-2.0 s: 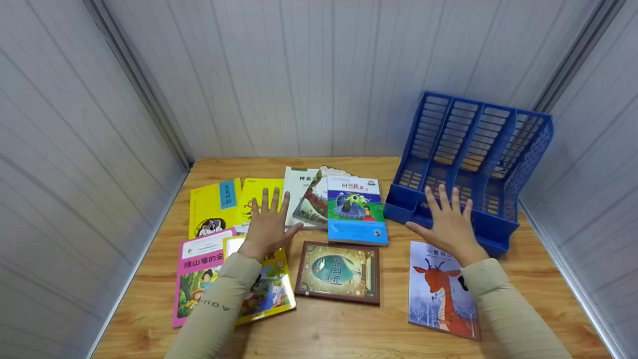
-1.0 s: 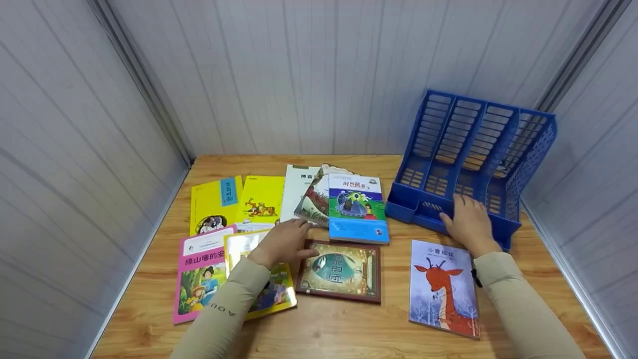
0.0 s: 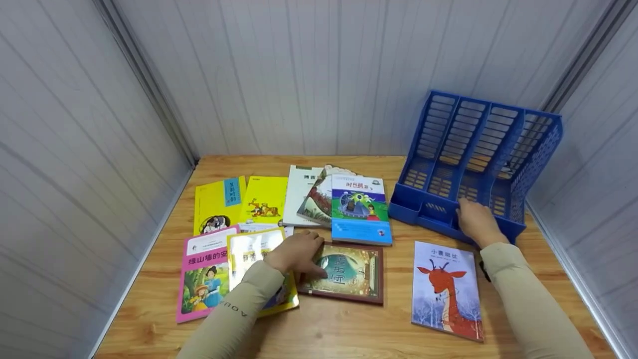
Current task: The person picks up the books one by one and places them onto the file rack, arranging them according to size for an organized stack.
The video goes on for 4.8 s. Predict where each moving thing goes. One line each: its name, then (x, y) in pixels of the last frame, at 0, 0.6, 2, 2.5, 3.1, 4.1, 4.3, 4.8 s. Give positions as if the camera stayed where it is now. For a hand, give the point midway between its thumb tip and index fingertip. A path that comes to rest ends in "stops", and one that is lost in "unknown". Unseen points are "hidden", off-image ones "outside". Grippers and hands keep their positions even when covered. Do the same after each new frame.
brown book with ornate gold and teal cover: (342, 272) (342, 272) (344, 274) (342, 277) (342, 277) (343, 270) (344, 262) (344, 232)
left hand: (322, 257) (325, 261) (325, 260) (320, 263) (322, 261) (324, 255) (328, 247) (322, 226)

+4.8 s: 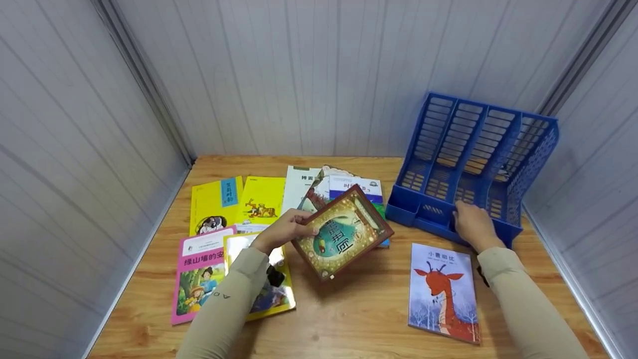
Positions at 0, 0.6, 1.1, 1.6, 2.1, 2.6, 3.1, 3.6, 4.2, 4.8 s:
brown book with ornate gold and teal cover: (341, 233) (340, 211) (332, 199) (336, 207) (345, 223) (353, 237) (358, 242) (361, 233) (376, 206) (410, 168)
left hand: (319, 227) (318, 210) (311, 200) (314, 207) (329, 216) (336, 225) (339, 231) (341, 221) (333, 211) (342, 215)
right hand: (452, 207) (452, 207) (426, 191) (378, 208) (360, 225) (359, 240) (356, 249) (361, 234) (380, 209) (411, 173)

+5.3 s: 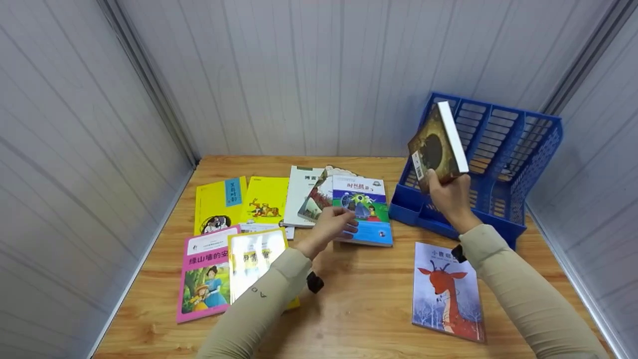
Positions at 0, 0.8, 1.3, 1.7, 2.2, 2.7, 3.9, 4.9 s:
brown book with ornate gold and teal cover: (437, 148) (442, 142) (442, 145) (437, 151) (430, 152) (431, 149) (416, 155) (425, 162)
left hand: (353, 213) (374, 209) (391, 207) stops
right hand: (427, 161) (434, 155) (432, 156) (427, 158) (420, 160) (419, 157) (401, 169) (419, 168)

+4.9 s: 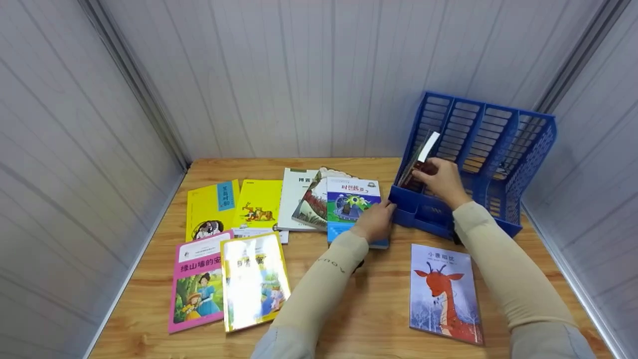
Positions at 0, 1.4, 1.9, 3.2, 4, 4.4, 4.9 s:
lavender book with red deer cover: (444, 292) (444, 292) (444, 292) (444, 293) (425, 291) stops
left hand: (390, 209) (406, 240) (413, 268) (428, 284) (404, 279) stops
right hand: (414, 168) (441, 192) (448, 203) stops

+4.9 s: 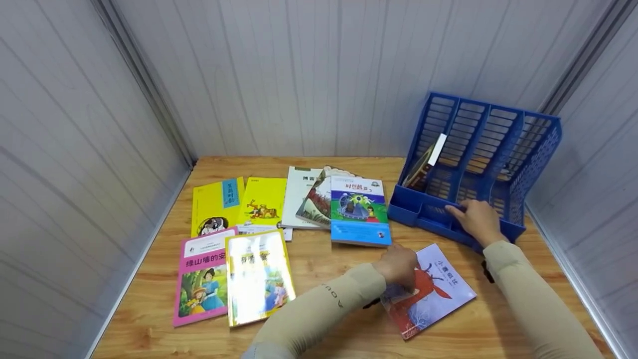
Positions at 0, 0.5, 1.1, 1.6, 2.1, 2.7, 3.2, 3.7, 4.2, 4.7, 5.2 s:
lavender book with red deer cover: (427, 290) (413, 285) (396, 271) (391, 265) (391, 250) (390, 226) (382, 203) (376, 189) (383, 186) (397, 192) (395, 196)
left hand: (407, 282) (395, 270) (386, 253) (381, 251) (379, 241) (374, 222) (365, 204) (358, 192) (360, 195) (371, 201) (379, 204)
right hand: (449, 204) (449, 205) (449, 206) (449, 206) (449, 205) (449, 201) (449, 184) (430, 180) (411, 187) (400, 193) (404, 194)

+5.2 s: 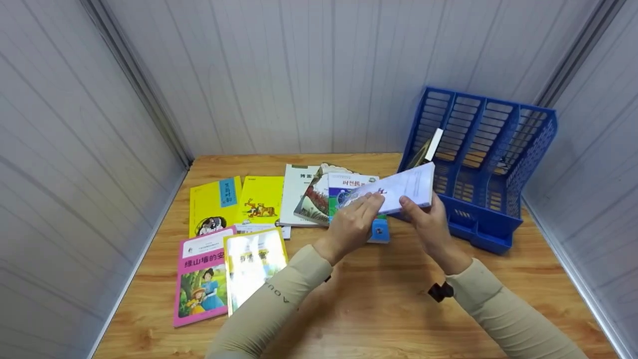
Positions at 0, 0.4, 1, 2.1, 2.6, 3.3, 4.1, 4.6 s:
lavender book with red deer cover: (392, 192) (389, 196) (397, 192) (451, 174) (475, 173) (476, 172) (466, 157) (453, 152)
left hand: (375, 201) (378, 204) (383, 206) (324, 207) (295, 213) (269, 224) (249, 238) (245, 241)
right hand: (401, 190) (406, 193) (416, 194) (471, 176) (493, 175) (489, 173) (471, 158) (457, 151)

